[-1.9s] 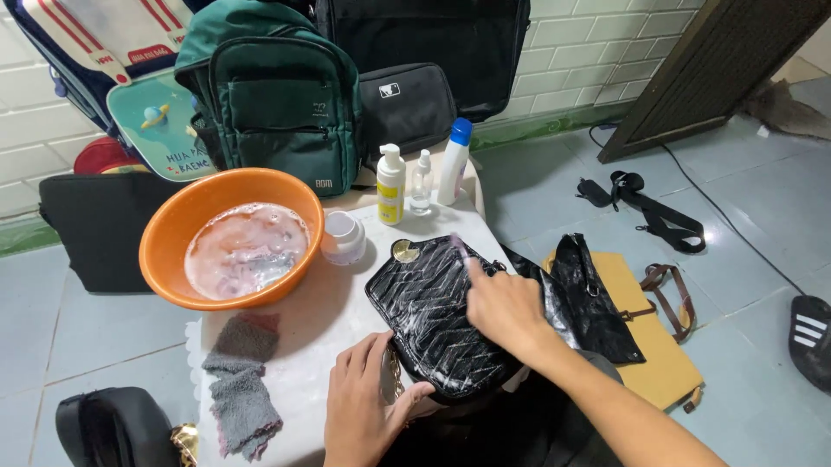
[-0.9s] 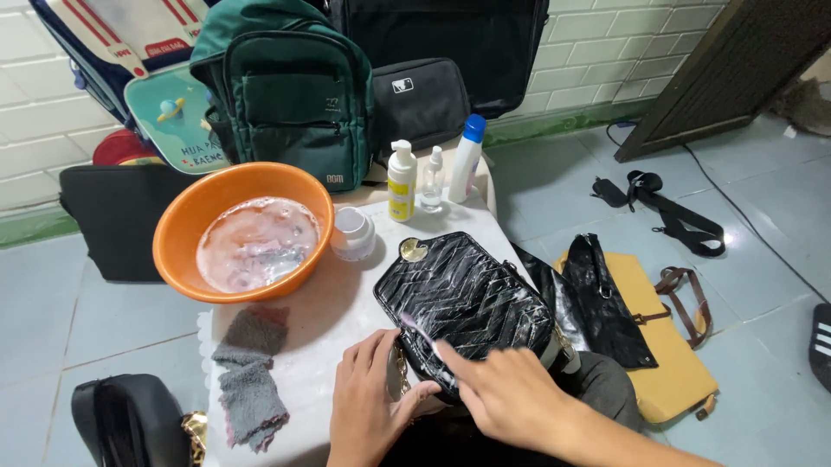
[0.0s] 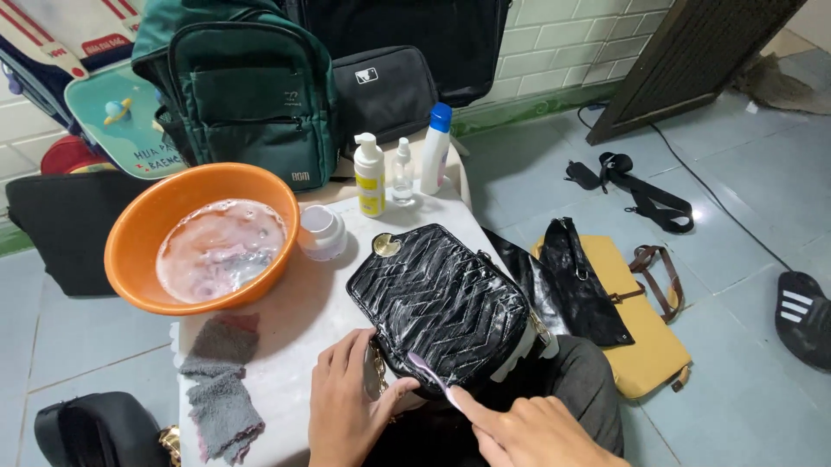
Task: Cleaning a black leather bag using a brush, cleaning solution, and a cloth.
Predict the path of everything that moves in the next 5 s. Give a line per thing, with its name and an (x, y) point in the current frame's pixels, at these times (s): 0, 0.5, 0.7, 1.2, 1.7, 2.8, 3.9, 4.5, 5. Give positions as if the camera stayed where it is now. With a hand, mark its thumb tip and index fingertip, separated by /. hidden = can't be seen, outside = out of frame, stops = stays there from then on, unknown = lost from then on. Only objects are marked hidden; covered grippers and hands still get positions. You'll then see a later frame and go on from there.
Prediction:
purple and white toothbrush: (453, 394) (525, 323) (509, 363) (533, 352) (552, 311) (516, 373) (490, 359) (533, 334) (475, 356)
right hand: (487, 436)/(461, 387) (544, 361)/(535, 319) (536, 386)/(512, 355) (569, 395)/(552, 343) (615, 337)/(565, 306) (540, 401)/(517, 364) (512, 385)/(482, 358) (556, 369)/(550, 337) (496, 384)/(474, 350)

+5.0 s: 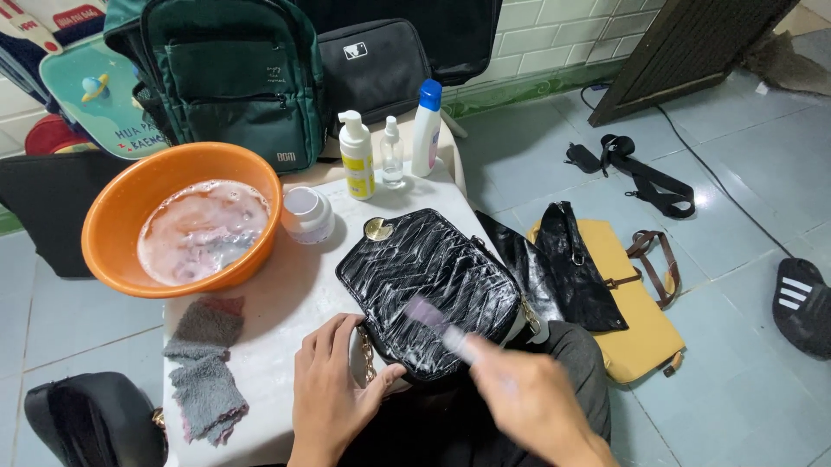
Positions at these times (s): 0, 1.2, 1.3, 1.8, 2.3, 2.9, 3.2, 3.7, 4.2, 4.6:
purple and white toothbrush: (458, 342) (478, 275) (441, 307) (450, 265) (451, 251) (462, 265) (486, 287) (503, 305) (474, 356) (516, 297)
right hand: (479, 371)/(458, 336) (494, 300)/(491, 272) (463, 327)/(439, 297) (464, 280)/(465, 270) (467, 271)/(462, 250) (479, 286)/(476, 264) (510, 316)/(495, 281) (526, 328)/(512, 300) (507, 384)/(479, 358) (540, 324)/(521, 288)

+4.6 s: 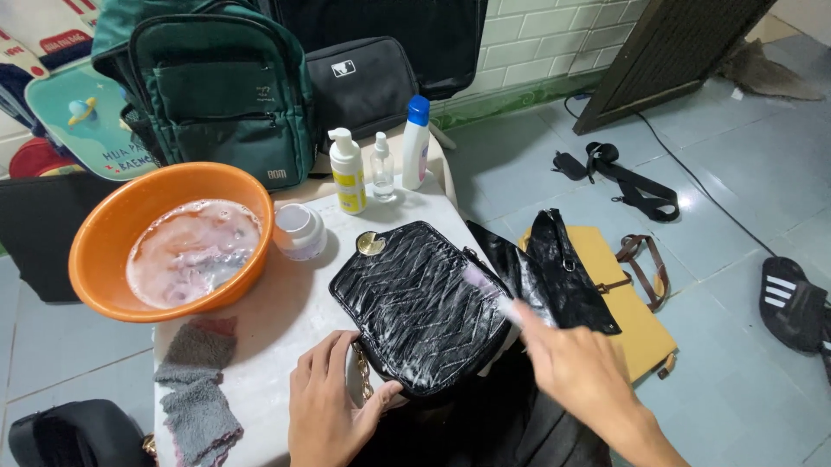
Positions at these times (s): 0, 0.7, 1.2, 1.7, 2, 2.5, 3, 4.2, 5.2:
purple and white toothbrush: (509, 309) (492, 360) (508, 310) (501, 338) (499, 328) (478, 350) (479, 345) (505, 379) (479, 413)
right hand: (534, 335)/(513, 300) (521, 387)/(492, 351) (530, 338)/(517, 302) (522, 356)/(492, 323) (528, 347)/(496, 318) (503, 368)/(471, 344) (511, 371)/(475, 341) (539, 404)/(509, 375) (511, 440)/(491, 406)

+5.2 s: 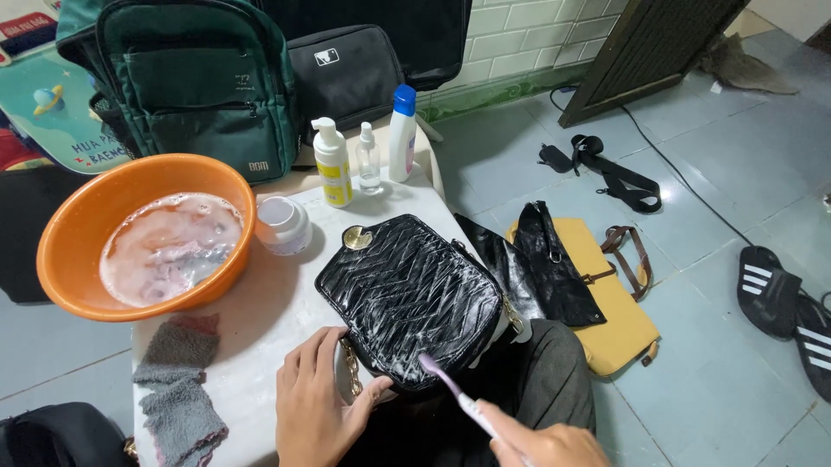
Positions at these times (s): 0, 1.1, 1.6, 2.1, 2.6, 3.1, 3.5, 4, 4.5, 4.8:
purple and white toothbrush: (471, 409) (481, 413) (445, 387) (439, 386) (459, 356) (472, 368) (452, 408) (452, 402) (472, 376) (482, 358)
right hand: (503, 434)/(483, 401) (514, 448)/(497, 405) (479, 423)/(460, 381) (476, 419)/(456, 377) (488, 390)/(474, 358) (500, 404)/(487, 367) (485, 442)/(468, 405) (487, 436)/(472, 396) (503, 413)/(478, 364) (506, 389)/(492, 349)

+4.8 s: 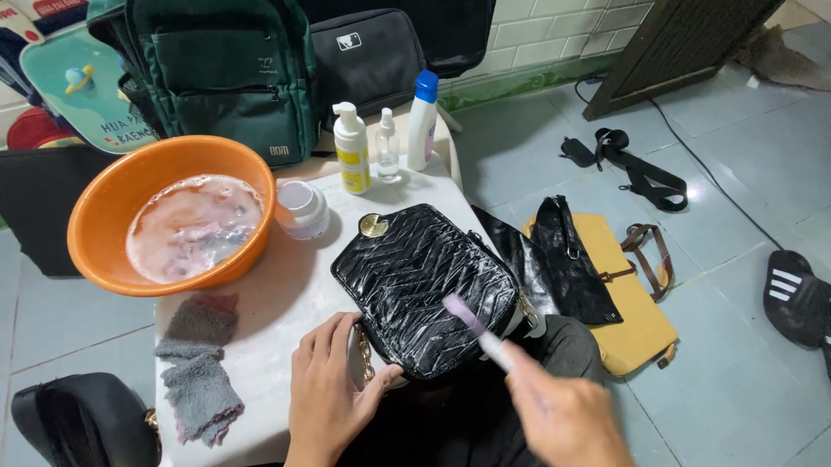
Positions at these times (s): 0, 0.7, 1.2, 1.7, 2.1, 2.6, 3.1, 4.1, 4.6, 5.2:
purple and white toothbrush: (493, 346) (476, 390) (533, 342) (485, 330) (494, 320) (491, 318) (439, 333) (456, 252) (423, 272) (441, 238)
right hand: (517, 378)/(504, 338) (508, 426)/(490, 382) (560, 380)/(550, 341) (511, 354)/(490, 321) (518, 347)/(502, 315) (514, 344)/(499, 314) (464, 361)/(435, 325) (465, 275)/(460, 252) (440, 280)/(425, 263) (441, 252)/(427, 227)

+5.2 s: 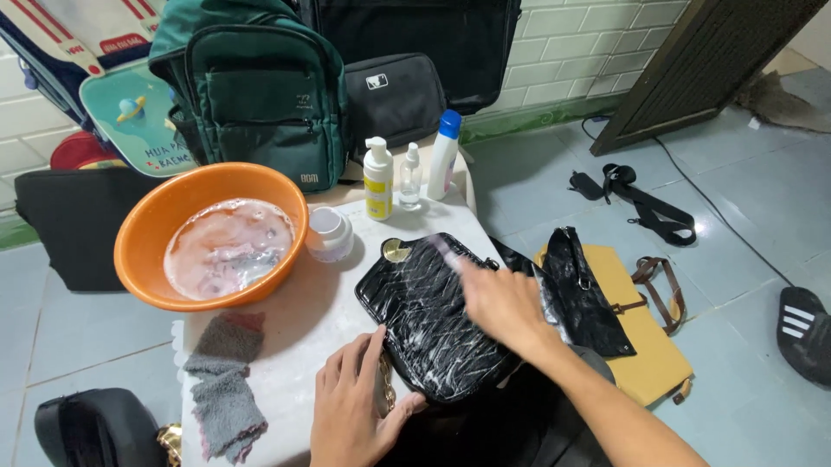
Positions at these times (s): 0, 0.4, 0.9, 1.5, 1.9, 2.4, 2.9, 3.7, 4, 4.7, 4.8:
purple and white toothbrush: (458, 265) (464, 278) (495, 285) (488, 278) (492, 330) (520, 348) (559, 360) (419, 311) (412, 290) (413, 330) (415, 318)
right hand: (459, 278)/(445, 254) (479, 291)/(476, 278) (517, 310)/(506, 289) (503, 302)/(499, 277) (516, 361)/(501, 325) (548, 381)/(528, 340) (586, 388)/(575, 356) (436, 315)/(404, 281) (429, 312)/(408, 290) (436, 349)/(410, 319) (440, 335)/(413, 312)

